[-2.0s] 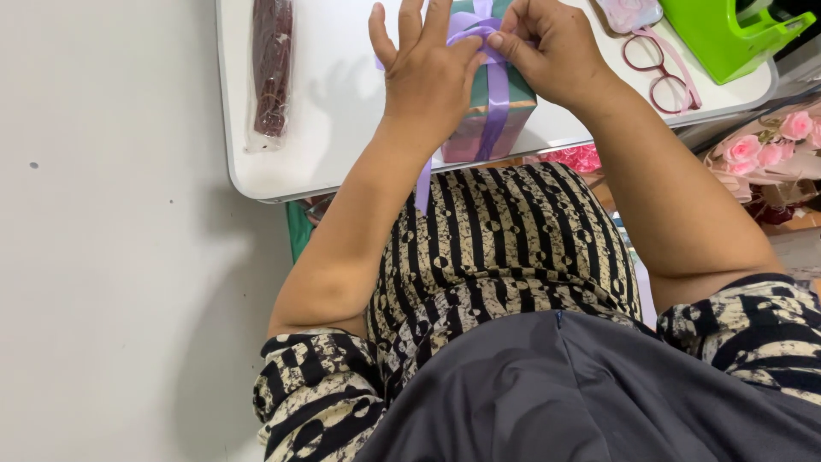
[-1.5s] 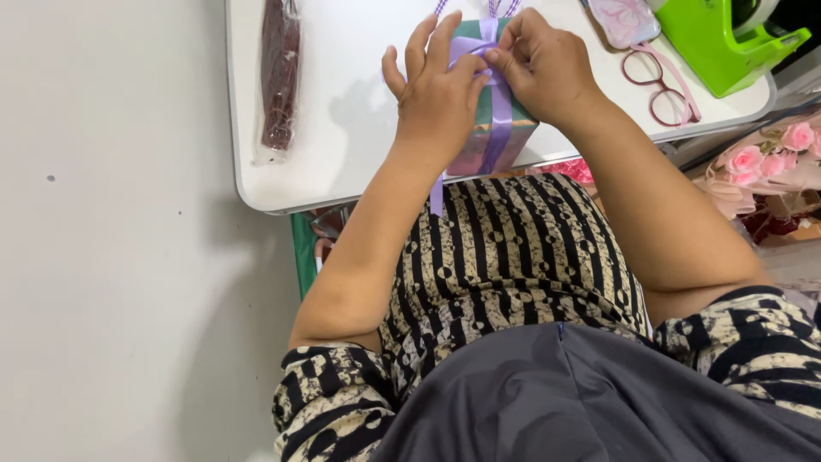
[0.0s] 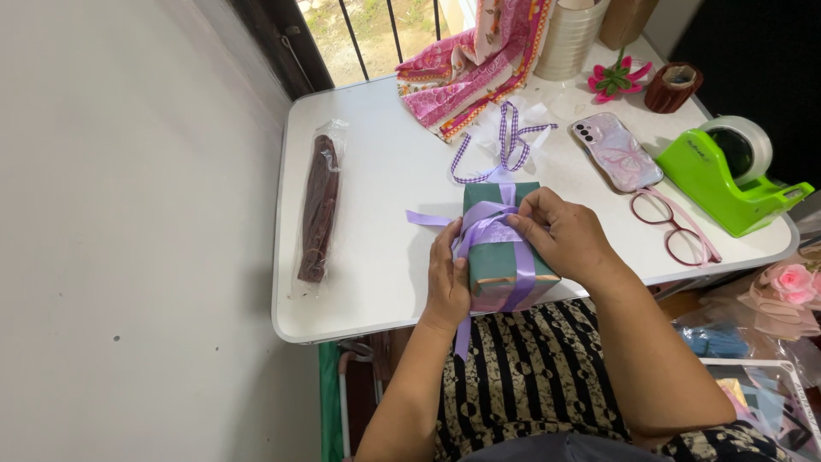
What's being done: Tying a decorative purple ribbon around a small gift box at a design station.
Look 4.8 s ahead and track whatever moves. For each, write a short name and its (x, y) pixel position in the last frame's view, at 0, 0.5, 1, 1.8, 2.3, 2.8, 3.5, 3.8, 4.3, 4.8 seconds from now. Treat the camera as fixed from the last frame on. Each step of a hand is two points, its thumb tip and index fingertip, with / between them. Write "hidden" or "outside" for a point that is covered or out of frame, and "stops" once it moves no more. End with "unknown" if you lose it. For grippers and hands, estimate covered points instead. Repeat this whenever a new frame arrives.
left hand: (458, 262)/(458, 223) (451, 253)/(457, 224) (504, 244)/(505, 234) (494, 231)/(498, 211) (496, 233)/(498, 222) (494, 233)/(501, 226) (478, 230)/(442, 236) (406, 259)/(394, 295) (492, 238)/(485, 234) (496, 237)/(493, 222)

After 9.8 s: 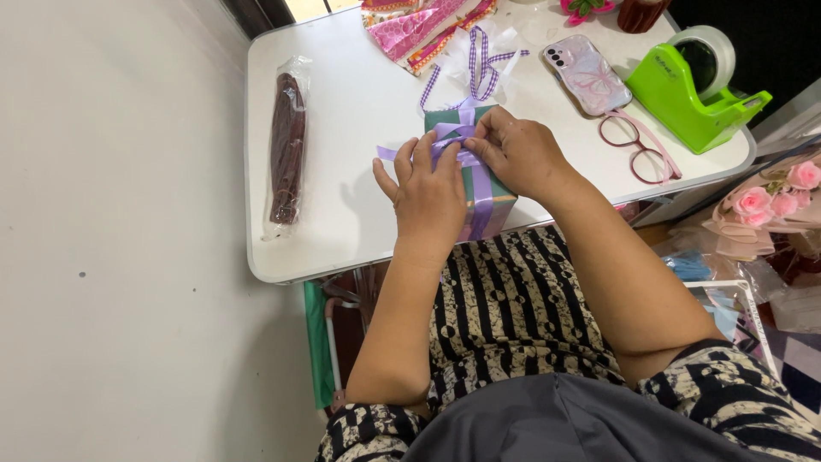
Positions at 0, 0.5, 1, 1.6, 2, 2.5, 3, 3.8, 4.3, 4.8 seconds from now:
purple satin ribbon: (462, 141) (466, 140) (487, 147) (490, 138) (491, 136) (483, 138) (485, 142) (488, 148) (495, 150) (490, 145)
left hand: (455, 166)/(454, 148) (463, 163)/(461, 151) (490, 151)/(483, 149) (488, 147)/(486, 146) (482, 142)/(482, 151) (478, 143)/(480, 149) (477, 149)/(476, 150) (473, 144)/(475, 146) (491, 155)/(480, 161) (488, 150)/(482, 164)
right hand: (472, 142)/(482, 140) (472, 136)/(485, 135) (480, 135)/(492, 132) (503, 131)/(508, 119) (538, 69)/(546, 55) (493, 136)/(484, 123) (491, 133)/(492, 128) (490, 142)/(494, 147) (494, 141)/(506, 152) (496, 142)/(503, 152)

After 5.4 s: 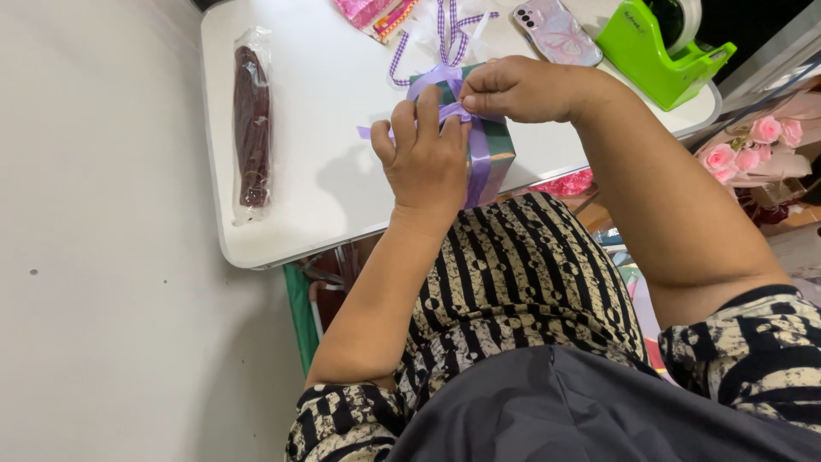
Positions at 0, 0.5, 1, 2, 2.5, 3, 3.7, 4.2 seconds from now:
green and pink gift box: (480, 141) (480, 141) (480, 141) (465, 127) (467, 122) (461, 127) stops
left hand: (456, 108)/(449, 134) (466, 130)/(460, 142) (478, 149)/(466, 163) (396, 202)/(408, 206) (404, 210)/(415, 222) (400, 224)/(407, 236) (425, 145)/(422, 129) (435, 143)/(426, 155)
right hand: (464, 105)/(476, 116) (467, 107)/(483, 118) (464, 106)/(482, 117) (482, 77)/(487, 74) (490, 55)/(509, 45) (466, 70)/(493, 59) (467, 98)/(459, 83) (473, 96)/(482, 91)

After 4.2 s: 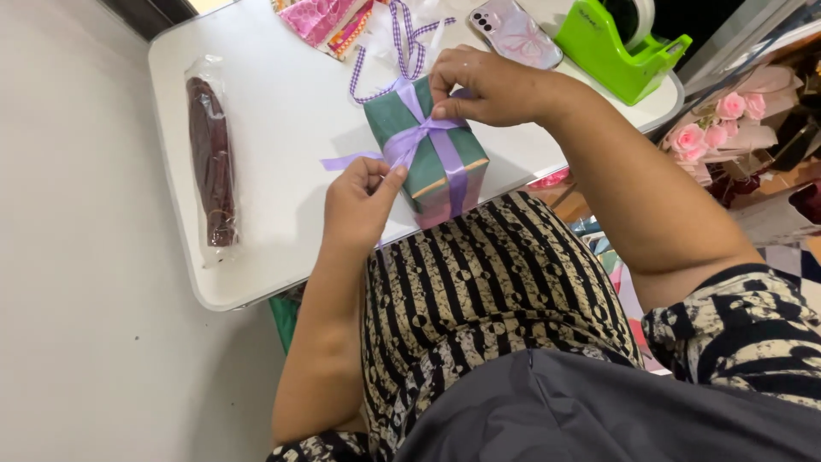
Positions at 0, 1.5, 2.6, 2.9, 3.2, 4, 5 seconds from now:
purple satin ribbon: (423, 130) (414, 136) (418, 131) (418, 136) (418, 137) (429, 124) (424, 113)
left hand: (401, 169)/(393, 183) (365, 146)/(370, 158) (374, 199)/(370, 205) (371, 196)/(375, 199) (394, 151)/(387, 165) (395, 115)/(404, 91) (423, 116)/(417, 136)
right hand: (435, 116)/(444, 110) (432, 106)/(422, 123) (444, 98)/(429, 106) (447, 104)/(426, 123) (450, 108)/(428, 124) (459, 92)/(433, 67) unknown

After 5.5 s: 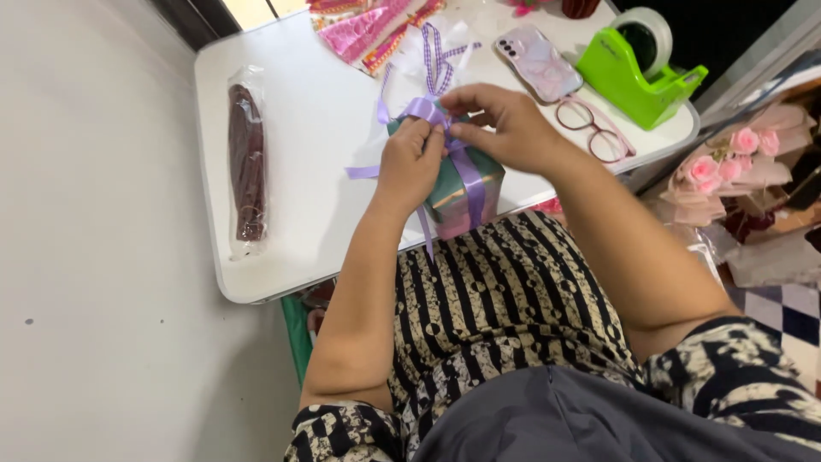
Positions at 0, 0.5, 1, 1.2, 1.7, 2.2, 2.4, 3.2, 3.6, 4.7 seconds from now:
purple satin ribbon: (441, 123) (438, 118) (434, 118) (431, 118) (430, 122) (440, 135) (441, 135) (449, 145) (455, 138) (452, 126)
left hand: (440, 127)/(440, 152) (438, 125)/(440, 147) (441, 130)/(436, 139) (444, 130)/(438, 134) (443, 132)/(433, 128) (451, 146)/(401, 76) (449, 149)/(398, 82) (442, 147)/(429, 141) (439, 145)/(439, 131) (445, 136)/(443, 142)
right hand: (455, 128)/(444, 103) (449, 126)/(449, 108) (445, 128)/(443, 91) (451, 123)/(437, 99) (446, 139)/(442, 125) (459, 132)/(442, 117) (460, 139)/(443, 127) (463, 144)/(457, 148) (466, 141)/(460, 145) (462, 126)/(460, 108)

